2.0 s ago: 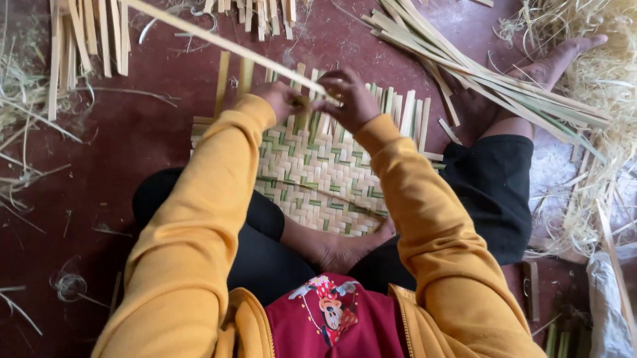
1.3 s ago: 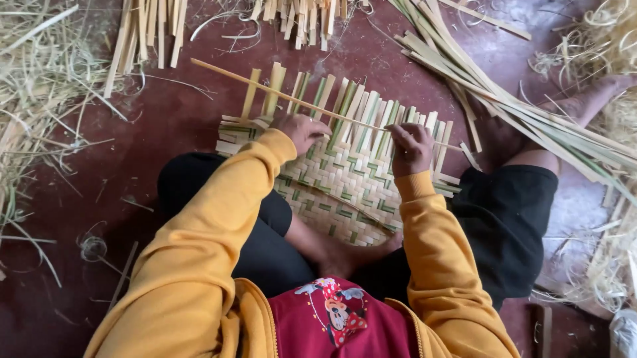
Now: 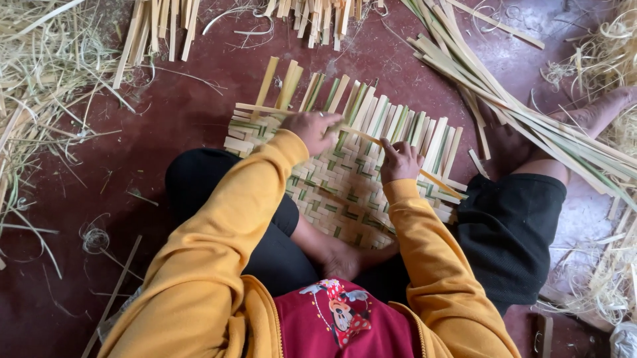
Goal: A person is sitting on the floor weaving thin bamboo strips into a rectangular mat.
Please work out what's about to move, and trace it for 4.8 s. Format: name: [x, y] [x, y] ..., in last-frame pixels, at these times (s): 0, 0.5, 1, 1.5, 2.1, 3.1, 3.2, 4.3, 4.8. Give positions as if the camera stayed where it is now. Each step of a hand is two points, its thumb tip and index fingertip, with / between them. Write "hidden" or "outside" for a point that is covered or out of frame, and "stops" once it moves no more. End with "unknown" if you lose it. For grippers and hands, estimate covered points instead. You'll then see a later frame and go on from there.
pale bamboo strip: [353, 132] [353, 133] [351, 129] [349, 126] [355, 130] [352, 135] [354, 134] [363, 147] [354, 156]
left hand: [327, 131]/[340, 118] [279, 125]/[281, 96] [302, 124]/[299, 102] [301, 127]/[296, 106] [298, 134]/[303, 104] [282, 140]/[302, 113] [279, 140]/[302, 114] [352, 145]/[353, 144] [350, 151]/[351, 153]
right hand: [387, 149]/[379, 138] [368, 157]/[376, 138] [369, 159]/[375, 140] [367, 158]/[375, 136] [323, 140]/[329, 118] [311, 143]/[317, 122] [313, 147]/[317, 123] [340, 185]/[337, 177] [378, 127]/[376, 117]

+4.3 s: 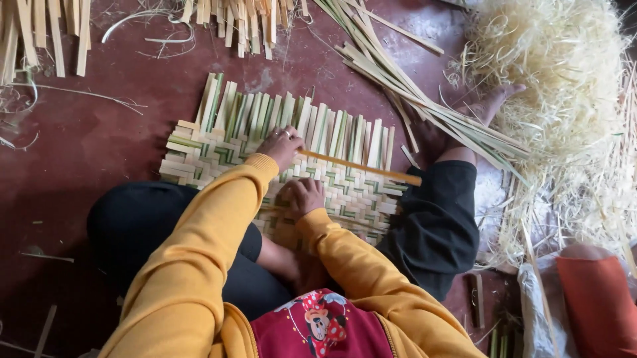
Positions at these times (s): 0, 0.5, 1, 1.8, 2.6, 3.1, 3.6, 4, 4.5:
pale bamboo strip: [307, 153] [300, 162] [297, 158] [302, 159] [311, 156] [308, 156] [292, 152] [294, 150] [284, 155]
left hand: [295, 152]/[297, 151] [295, 158]/[296, 159] [293, 155]/[295, 155] [283, 153]/[294, 133] [304, 155]/[312, 156] [310, 155]/[309, 157] [300, 152]/[305, 144] [297, 149]/[306, 119] [310, 163]/[318, 161]
right hand: [289, 192]/[284, 185] [317, 131]/[313, 122] [301, 130]/[306, 125] [322, 162]/[318, 141] [325, 130]/[328, 113] [339, 119]/[340, 116] [340, 136]/[341, 124] [341, 158]/[328, 157] [336, 124]/[333, 114]

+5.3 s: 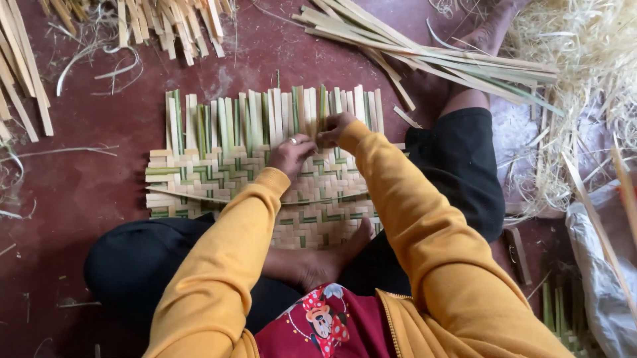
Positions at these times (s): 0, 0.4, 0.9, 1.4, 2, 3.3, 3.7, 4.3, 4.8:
pale bamboo strip: [281, 152] [270, 147] [265, 148] [265, 148] [273, 150] [269, 150] [267, 145] [255, 147] [269, 143]
left hand: [316, 149]/[316, 147] [308, 134]/[310, 129] [313, 134]/[304, 131] [315, 135]/[303, 115] [331, 149]/[340, 140] [320, 136]/[319, 136] [315, 137]/[322, 113] [348, 144]/[347, 139] [347, 141]/[349, 140]
right hand: [316, 137]/[320, 133] [315, 137]/[319, 135] [334, 138]/[326, 140] [341, 137]/[327, 139] [384, 126]/[385, 128] [329, 141]/[329, 134] [362, 133]/[348, 124] [352, 119]/[349, 112] [350, 115]/[357, 110]

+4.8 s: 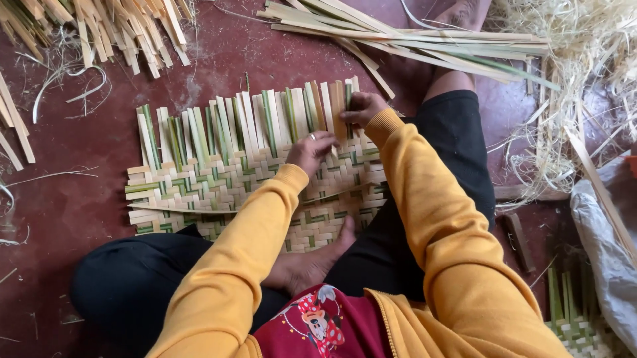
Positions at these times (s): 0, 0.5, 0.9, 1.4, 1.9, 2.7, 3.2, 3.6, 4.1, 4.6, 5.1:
pale bamboo strip: [257, 156] [248, 156] [246, 165] [273, 140] [267, 156] [281, 151] [278, 148] [281, 148] [274, 103] hidden hidden
thin green bamboo strip: [239, 212] [239, 212] [239, 212] [239, 212] [239, 212] [239, 212] [239, 212] [239, 212] [294, 219] [315, 235] [282, 224]
left hand: [336, 144]/[338, 143] [337, 139]/[340, 133] [333, 144]/[333, 113] [335, 158]/[331, 127] [315, 173]/[321, 144] [292, 183]/[287, 139] [293, 161]/[278, 131] [297, 181]/[295, 138] [305, 178]/[293, 165] [263, 173]/[257, 170] [175, 158]/[165, 167]
right hand: [337, 117]/[344, 110] [356, 129]/[353, 121] [362, 137]/[365, 134] [358, 143]/[362, 124] [335, 171]/[338, 142] [313, 170]/[310, 136] [297, 158]/[309, 135] [297, 157]/[315, 140] [318, 169]/[320, 156] [329, 169]/[334, 167] [410, 98]/[416, 92]

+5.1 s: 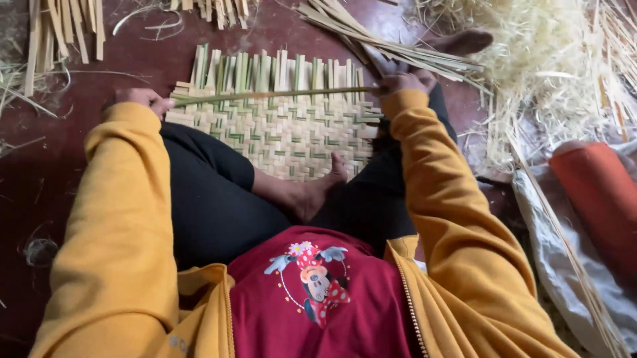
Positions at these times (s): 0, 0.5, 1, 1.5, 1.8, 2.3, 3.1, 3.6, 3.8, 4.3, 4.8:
thin green bamboo strip: [274, 94] [271, 128] [281, 124] [274, 116] [274, 115] [273, 131] [279, 145] [282, 154] [285, 156] [279, 159] [278, 160]
thin green bamboo strip: hidden hidden hidden hidden hidden hidden [331, 90] [427, 23] [361, 37] [258, 132] [269, 127]
left hand: [173, 104]/[161, 112] [177, 127]/[172, 132] [184, 131]/[178, 133] [188, 124]/[187, 125] [191, 123]/[188, 121] [187, 132]/[187, 131] [300, 160]/[305, 150] [299, 170]/[302, 166] [299, 162]/[305, 158] [303, 168]/[306, 154] [261, 128]/[264, 122]
right hand: [372, 91]/[377, 90] [364, 127]/[369, 127] [419, 76]/[431, 71] [428, 75]/[437, 65] [431, 70]/[439, 66] [432, 73]/[437, 73] [398, 101]/[401, 101] [433, 68]/[430, 66] [388, 77]/[388, 70] [339, 136]/[340, 134] [391, 60]/[391, 52]

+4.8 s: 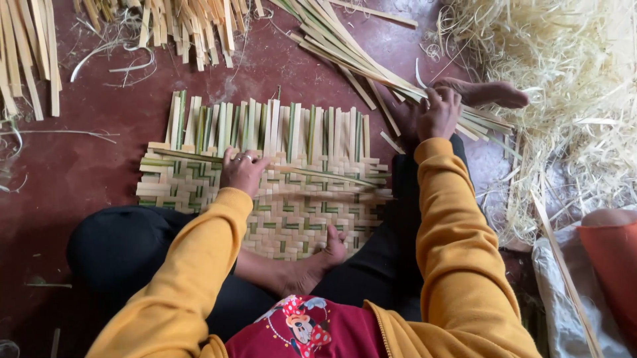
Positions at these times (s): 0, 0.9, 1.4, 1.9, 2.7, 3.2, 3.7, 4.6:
thin green bamboo strip: [271, 166] [283, 212] [282, 199] stops
pale bamboo strip: hidden hidden [343, 55] [335, 77] [216, 137] [253, 139] [315, 148] [238, 101]
bundle of green and pale bamboo strips: [398, 82] [391, 70] [393, 69] [397, 81] stops
left hand: [261, 170]/[265, 164] [262, 213]/[267, 206] [272, 210]/[273, 195] [298, 185]/[298, 186] [130, 127]/[129, 125] [144, 141]/[139, 139] [213, 170]/[212, 164] [190, 129]/[183, 126]
right hand: [419, 103]/[421, 95] [397, 92]/[401, 79] [368, 91]/[367, 86] [358, 169]/[360, 163] [370, 154]/[369, 147] [374, 142]/[377, 139] [370, 126]/[370, 123] [212, 109]/[220, 102]

